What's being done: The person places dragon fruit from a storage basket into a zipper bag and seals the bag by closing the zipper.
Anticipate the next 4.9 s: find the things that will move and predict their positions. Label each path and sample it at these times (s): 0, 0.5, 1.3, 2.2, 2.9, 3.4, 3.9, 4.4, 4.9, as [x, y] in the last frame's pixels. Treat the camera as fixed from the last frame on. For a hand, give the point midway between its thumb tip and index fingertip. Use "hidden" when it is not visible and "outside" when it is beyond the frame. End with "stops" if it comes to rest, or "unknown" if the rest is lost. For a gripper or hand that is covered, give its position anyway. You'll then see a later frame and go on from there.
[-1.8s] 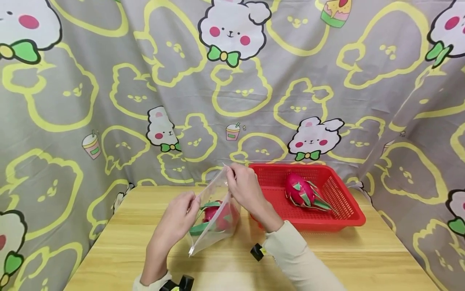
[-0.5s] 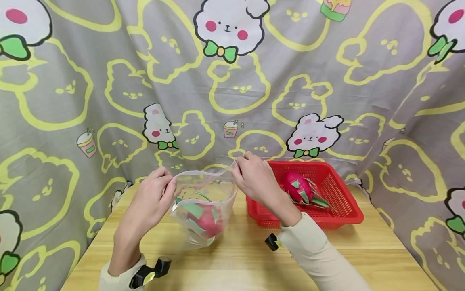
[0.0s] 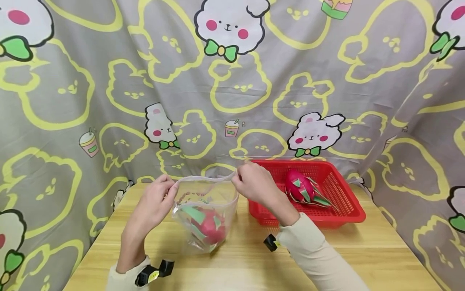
left hand: [175, 192] [173, 203] [173, 205] [177, 204] [177, 202] [177, 203] stops
right hand: [242, 181] [238, 184] [238, 181] [238, 181] [277, 159] [293, 173] [295, 186] [295, 190] [300, 184]

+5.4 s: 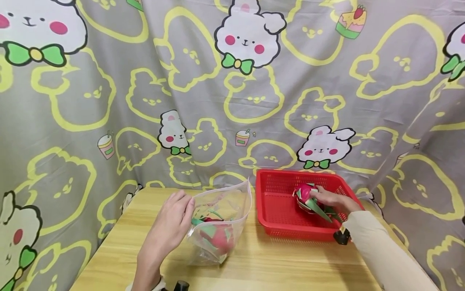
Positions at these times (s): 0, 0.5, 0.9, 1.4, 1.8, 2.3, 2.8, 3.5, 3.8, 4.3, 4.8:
pink dragon fruit: [309, 200] [313, 199] [313, 198] [318, 198] [318, 197] [320, 193] [324, 193] [326, 185] [325, 182] [324, 177] [326, 176]
right hand: [314, 192] [318, 190] [318, 186] [323, 190] [322, 195] [325, 194] [336, 189] stops

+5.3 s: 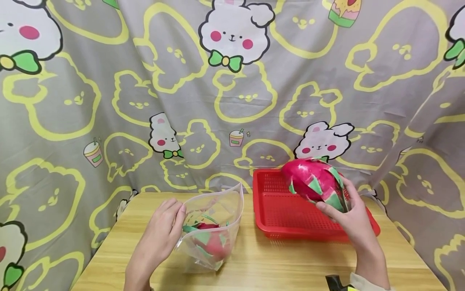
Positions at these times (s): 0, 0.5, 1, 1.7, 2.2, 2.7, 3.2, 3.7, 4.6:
clear plastic zipper bag: [211, 227] [211, 228] [212, 227] [210, 228] [207, 232] [207, 240] stops
pink dragon fruit: [314, 183] [302, 188] [293, 184] [272, 190] [254, 199] [230, 199] [215, 203] [212, 203] [205, 202]
right hand: [328, 189] [317, 195] [308, 192] [288, 198] [268, 201] [237, 201] [223, 200] [219, 204] [211, 207]

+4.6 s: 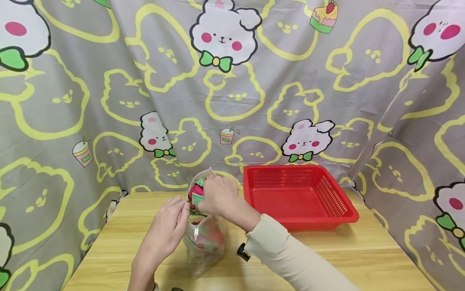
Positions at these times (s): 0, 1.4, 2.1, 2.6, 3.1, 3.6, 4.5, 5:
pink dragon fruit: [200, 196] [205, 202] [204, 210] [205, 207] [211, 210] [216, 214] [222, 220] [226, 223]
pink dragon fruit: [208, 238] [208, 238] [208, 238] [208, 238] [199, 245] [197, 244] [194, 240] [197, 240]
left hand: [185, 215] [181, 211] [174, 209] [175, 208] [179, 215] [172, 209] [171, 195] [179, 206]
right hand: [205, 201] [200, 218] [197, 219] [204, 224] [187, 218] [217, 189] [234, 192] [238, 206]

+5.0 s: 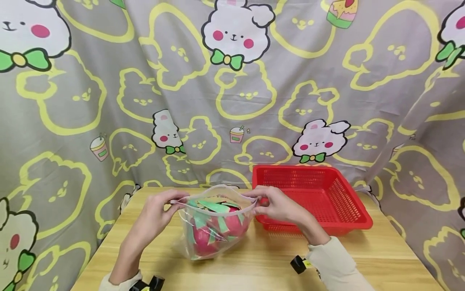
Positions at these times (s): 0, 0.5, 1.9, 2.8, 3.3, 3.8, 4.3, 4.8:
clear plastic zipper bag: [216, 222] [212, 226] [219, 184] [215, 204] stops
pink dragon fruit: [232, 222] [230, 221] [234, 180] [230, 202] [229, 197] stops
pink dragon fruit: [203, 238] [202, 239] [213, 191] [206, 198] [206, 190] stops
left hand: [187, 204] [176, 206] [191, 165] [185, 208] [186, 222] [187, 224] [183, 222] [178, 224]
right hand: [245, 206] [241, 202] [246, 169] [234, 217] [229, 225] [230, 226] [231, 230] [236, 232]

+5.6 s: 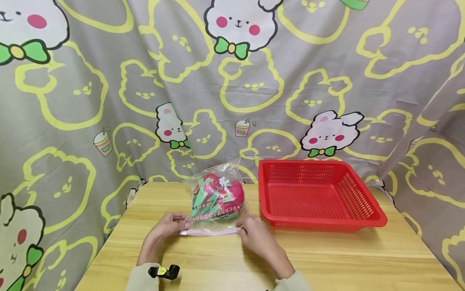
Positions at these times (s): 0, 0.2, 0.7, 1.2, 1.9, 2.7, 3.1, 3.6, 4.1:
left hand: [189, 226] [191, 220] [191, 212] [189, 216] [188, 218] [189, 221] stops
right hand: [240, 231] [239, 231] [237, 231] [222, 240] [201, 236] [198, 229] [194, 230] [191, 230] [188, 229]

